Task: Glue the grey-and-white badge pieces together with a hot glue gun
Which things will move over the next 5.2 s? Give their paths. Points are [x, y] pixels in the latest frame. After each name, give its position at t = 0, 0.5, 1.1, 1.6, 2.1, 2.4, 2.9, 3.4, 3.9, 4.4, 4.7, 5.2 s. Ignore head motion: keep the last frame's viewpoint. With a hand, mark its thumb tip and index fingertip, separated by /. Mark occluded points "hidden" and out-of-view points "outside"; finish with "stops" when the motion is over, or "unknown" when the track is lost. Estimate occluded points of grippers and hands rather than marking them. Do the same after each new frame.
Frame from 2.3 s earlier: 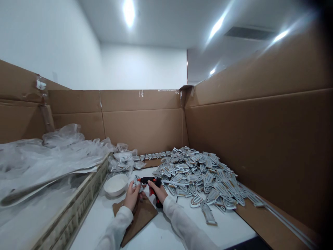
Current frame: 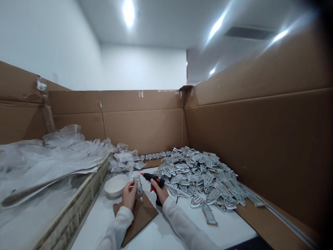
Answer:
black and red hot glue gun: [154, 179] [151, 183] [151, 183] [151, 183] [168, 172] [178, 172] hidden hidden hidden [172, 174] stops
grey-and-white badge piece: [138, 186] [139, 187] [139, 188] [139, 188] [139, 186] [139, 187] [149, 182] [152, 179] stops
small clear plastic bag: hidden hidden hidden hidden hidden hidden hidden hidden [122, 165] [132, 183] [138, 206] [136, 206]
left hand: [139, 181]/[138, 182] [139, 181]/[137, 182] [139, 181]/[137, 183] [139, 181]/[137, 183] [140, 183]/[138, 183] [139, 182]/[137, 183] [150, 176]/[147, 180] [150, 169]/[151, 170] [122, 164]/[121, 164] [130, 172]/[129, 173] [137, 211]/[140, 198] [132, 190]/[131, 194]
right hand: [152, 179]/[152, 191] [148, 183]/[151, 196] [149, 182]/[152, 195] [149, 182]/[152, 195] [165, 171]/[165, 173] [172, 170]/[174, 170] unknown

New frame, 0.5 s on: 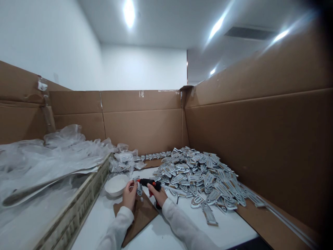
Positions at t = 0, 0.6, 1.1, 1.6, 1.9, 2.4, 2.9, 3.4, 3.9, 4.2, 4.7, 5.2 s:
black and red hot glue gun: [151, 183] [152, 183] [152, 183] [168, 172] [178, 172] hidden hidden hidden [172, 174] stops
grey-and-white badge piece: [139, 187] [139, 188] [139, 188] [140, 186] [139, 187] [150, 182] [152, 179] stops
small clear plastic bag: hidden hidden hidden hidden hidden hidden hidden [123, 165] [132, 184] [138, 206] [136, 206] [139, 194]
left hand: [139, 181]/[138, 182] [139, 182]/[138, 183] [139, 181]/[138, 183] [140, 183]/[139, 183] [139, 182]/[137, 183] [151, 177]/[147, 180] [150, 169]/[151, 170] [123, 164]/[122, 164] [130, 172]/[130, 173] [137, 211]/[140, 198] [132, 190]/[131, 194] [138, 180]/[139, 183]
right hand: [148, 183]/[152, 196] [149, 182]/[153, 195] [149, 182]/[152, 195] [166, 171]/[166, 173] [173, 170]/[175, 170] unknown

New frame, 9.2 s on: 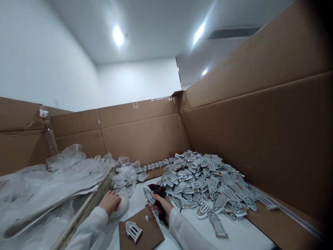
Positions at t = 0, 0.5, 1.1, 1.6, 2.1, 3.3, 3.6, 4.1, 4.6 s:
grey-and-white badge piece: [149, 195] [149, 197] [149, 197] [149, 196] [152, 191] [150, 193] [148, 195] [147, 196] [142, 198]
left hand: [115, 209]/[117, 211] [121, 205]/[120, 208] [116, 207]/[117, 209] [130, 193]/[135, 191] [150, 196]/[153, 195] [149, 199]/[151, 188] [147, 196]/[143, 187] [150, 197]/[150, 195] [145, 195]/[144, 197]

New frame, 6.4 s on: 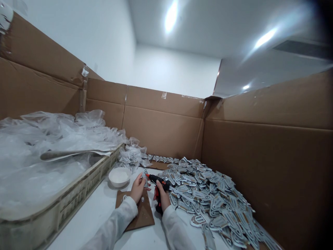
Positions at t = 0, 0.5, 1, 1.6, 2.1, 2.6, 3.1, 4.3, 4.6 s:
black and red hot glue gun: [158, 181] [158, 181] [169, 182] [157, 181] [157, 181] [157, 182] [180, 183] [184, 182] [173, 180]
left hand: [148, 177]/[146, 172] [147, 176]/[145, 172] [147, 177]/[143, 178] [146, 175]/[144, 180] stops
right hand: [157, 179]/[157, 193] [156, 180]/[156, 193] [166, 178]/[162, 186] [158, 181]/[155, 192] [157, 181]/[155, 192] [157, 180]/[154, 191] [174, 178]/[170, 185] [179, 180]/[178, 181] [167, 179]/[168, 181]

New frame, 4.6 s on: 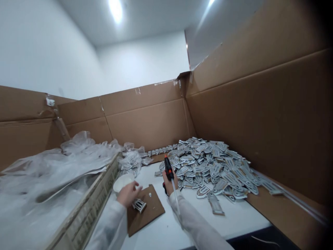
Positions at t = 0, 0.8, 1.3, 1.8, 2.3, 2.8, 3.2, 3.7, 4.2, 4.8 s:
black and red hot glue gun: [169, 169] [156, 179] [162, 173] [163, 174] [163, 173] [160, 175] stops
grey-and-white badge piece: [139, 205] [148, 191] [159, 184] [161, 183] [160, 183] [158, 185] [157, 188] [157, 186] [156, 186] [157, 184]
left hand: [144, 186]/[142, 186] [143, 185]/[142, 186] [132, 180]/[134, 176] [132, 183]/[134, 182] [130, 180]/[131, 176] [144, 182]/[146, 181] [150, 190]/[155, 185] [151, 189]/[149, 183] [151, 188]/[149, 195] [153, 189]/[152, 191]
right hand: [163, 170]/[165, 171] [148, 186]/[150, 186] [155, 181]/[158, 179] [155, 182]/[159, 180] [155, 182]/[158, 181] [152, 183]/[156, 182] [153, 185]/[155, 185] [152, 185]/[155, 183] stops

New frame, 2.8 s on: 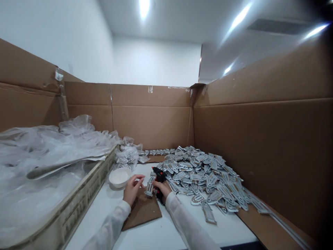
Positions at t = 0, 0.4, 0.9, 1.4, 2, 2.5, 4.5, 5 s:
black and red hot glue gun: [159, 175] [158, 175] [158, 175] [157, 175] [157, 174] [155, 179] [158, 175] [168, 173]
grey-and-white badge piece: [151, 185] [151, 187] [150, 186] [149, 185] [151, 183] [140, 178] hidden [144, 179]
left hand: [144, 179]/[145, 178] [148, 187]/[154, 184] [148, 187]/[147, 180] [149, 186]/[146, 193] [152, 187]/[150, 189] [142, 178]/[142, 180] unknown
right hand: [151, 181]/[154, 181] [151, 183]/[153, 184] [151, 183]/[153, 182] [149, 182]/[152, 181] [150, 182]/[151, 180] [152, 178]/[151, 189] [156, 174]/[156, 186] [165, 171]/[162, 179]

